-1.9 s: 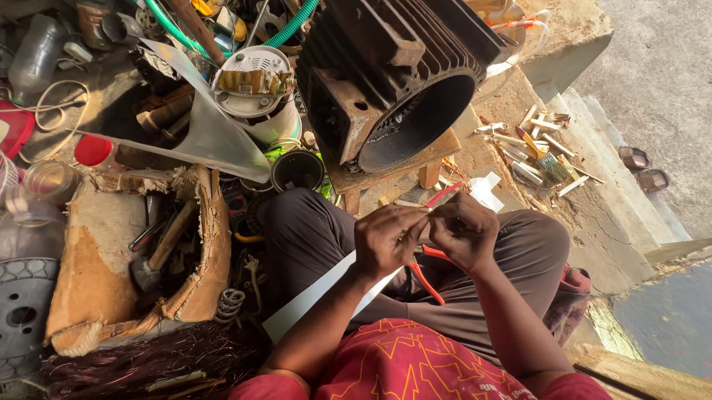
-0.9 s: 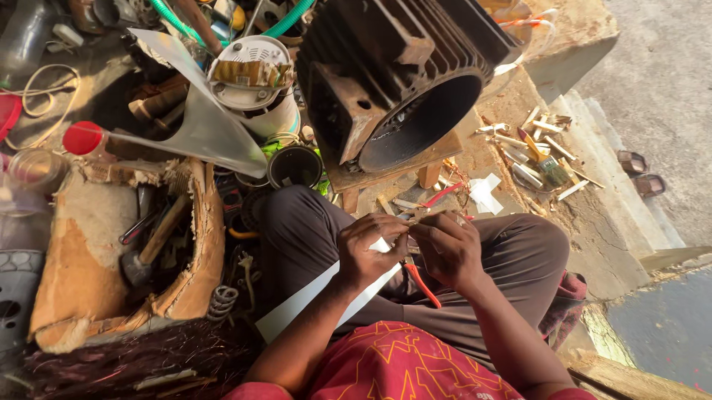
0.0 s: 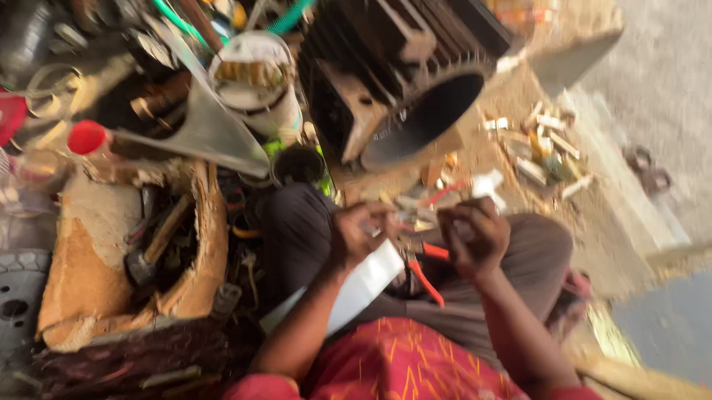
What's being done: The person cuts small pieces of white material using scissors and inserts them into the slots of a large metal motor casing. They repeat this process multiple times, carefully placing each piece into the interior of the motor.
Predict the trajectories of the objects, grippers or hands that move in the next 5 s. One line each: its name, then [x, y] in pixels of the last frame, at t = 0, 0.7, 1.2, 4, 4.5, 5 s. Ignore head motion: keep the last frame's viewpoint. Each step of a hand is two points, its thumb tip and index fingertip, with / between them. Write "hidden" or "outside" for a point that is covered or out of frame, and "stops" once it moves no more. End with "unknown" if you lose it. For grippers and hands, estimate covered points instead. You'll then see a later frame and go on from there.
small white insulation piece: [392, 226] [416, 213] [426, 208] [408, 113] [409, 111] hidden
left hand: [393, 216]/[391, 206] [417, 217]/[415, 212] [411, 225]/[417, 210] unknown
right hand: [444, 216]/[447, 210] [419, 230]/[422, 202] [421, 224]/[425, 193] [408, 117]/[409, 115] [410, 118]/[412, 109] [400, 117]/[409, 106]

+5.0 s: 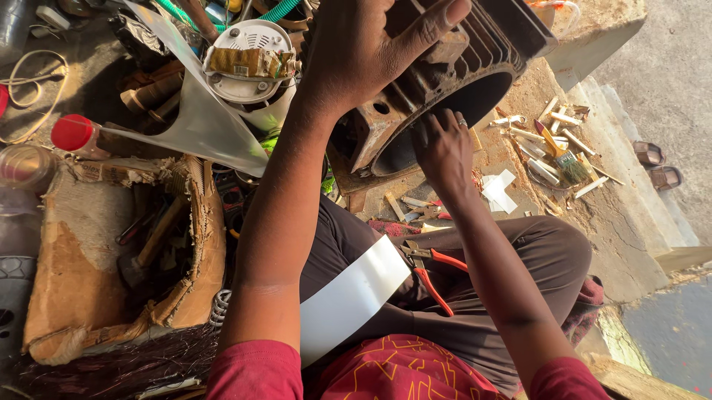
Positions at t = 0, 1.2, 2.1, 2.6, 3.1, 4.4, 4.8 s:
small white insulation piece: hidden [427, 116] [437, 111] [441, 110] [445, 109] hidden hidden
left hand: [450, 28]/[433, 9] [466, 29]/[455, 11] [475, 207]/[477, 182] [341, 4]/[346, 8] [376, 10]/[381, 16] [369, 19]/[374, 26] [377, 22]/[380, 29]
right hand: [417, 124]/[427, 113] [429, 123]/[434, 126] [434, 123]/[439, 120] [442, 122]/[442, 111] [443, 122]/[444, 107] [439, 112]/[444, 102] [432, 115]/[442, 105]

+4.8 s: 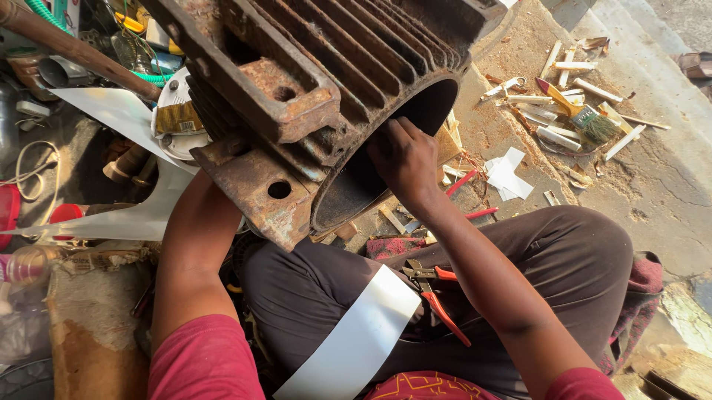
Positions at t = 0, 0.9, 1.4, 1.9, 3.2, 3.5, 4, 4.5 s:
small white insulation piece: hidden hidden hidden [386, 144] [355, 297] [355, 302] [350, 312] [436, 344]
left hand: [278, 44]/[287, 50] [268, 63]/[274, 70] [272, 57]/[278, 65] [249, 70]/[256, 79] [363, 317]/[363, 301] [364, 324]/[360, 305] [369, 339]/[368, 322] [421, 350]/[433, 342]
right hand: [372, 142]/[379, 129] [371, 143]/[376, 123] [371, 144]/[376, 118] [397, 167]/[404, 158] [414, 381]/[412, 372] [401, 386]/[385, 356] outside/[405, 392] [443, 303]/[445, 296]

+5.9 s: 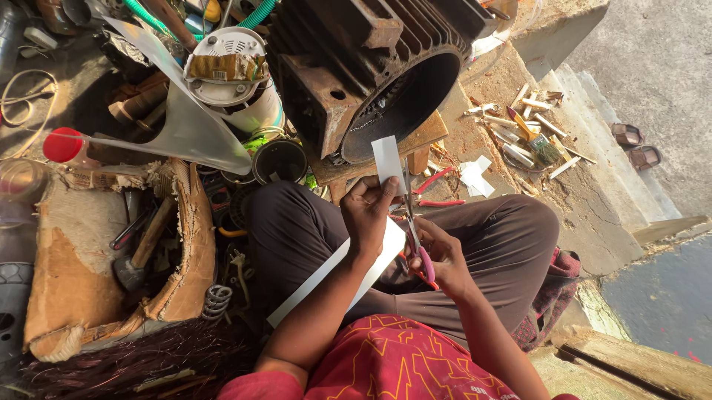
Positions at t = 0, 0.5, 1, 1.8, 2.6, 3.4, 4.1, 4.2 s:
small white insulation piece: [388, 162] [390, 165] [392, 166] [403, 179] [396, 181] [400, 187] stops
left hand: [393, 181]/[395, 182] [395, 185]/[394, 184] [396, 185]/[395, 186] [405, 195]/[402, 198] [401, 177]/[399, 191] [403, 181]/[396, 202] stops

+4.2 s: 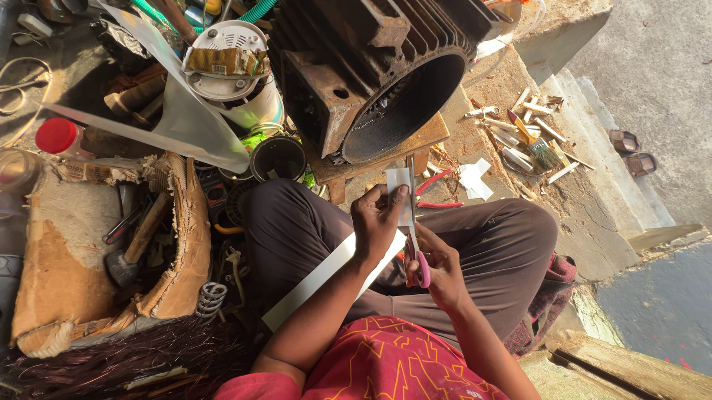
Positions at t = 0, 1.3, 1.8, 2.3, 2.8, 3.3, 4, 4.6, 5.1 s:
small white insulation piece: [398, 194] [397, 195] [406, 189] [398, 150] [389, 101] hidden hidden hidden hidden
pink-handled scissors: [413, 230] [396, 242] stops
left hand: [405, 189]/[401, 207] [403, 195]/[401, 194] [399, 191]/[397, 182] [371, 181]/[366, 175] [344, 161]/[341, 157] [345, 160]/[341, 157] [344, 160]/[341, 156] [346, 159]/[345, 157] [338, 158]/[336, 157]
right hand: [409, 264]/[414, 221] [408, 238]/[426, 208] [398, 205]/[407, 170] [390, 162]/[400, 137] [387, 105]/[393, 99] [388, 106]/[385, 106] [387, 112]/[383, 102] [384, 110]/[385, 100] [390, 117]/[392, 101]

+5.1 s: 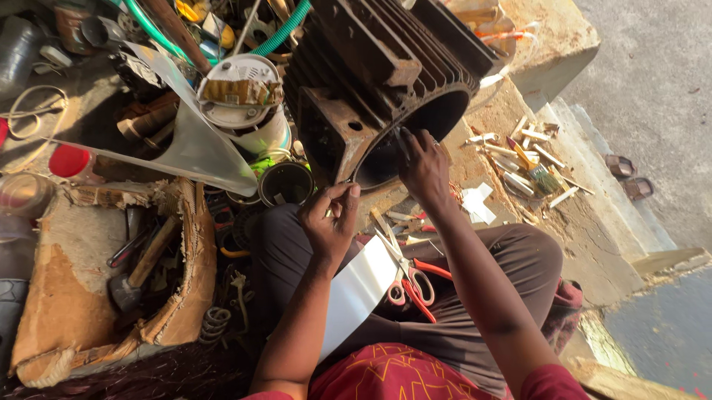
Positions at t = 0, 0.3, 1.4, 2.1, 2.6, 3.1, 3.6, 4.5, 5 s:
left hand: [356, 188]/[353, 186] [358, 188]/[355, 185] [354, 190]/[350, 185] [343, 44]/[344, 51] [358, 53]/[359, 58] [363, 53]/[364, 56] [358, 47]/[360, 50] [356, 53]/[358, 53] [362, 53]/[364, 51]
right hand: [401, 147]/[404, 132] [395, 139]/[398, 135] [397, 141]/[399, 148] [402, 142]/[403, 133] [407, 134]/[407, 123] [407, 130]/[408, 120] [404, 132]/[406, 121] [407, 128]/[409, 123] [404, 127]/[407, 118]

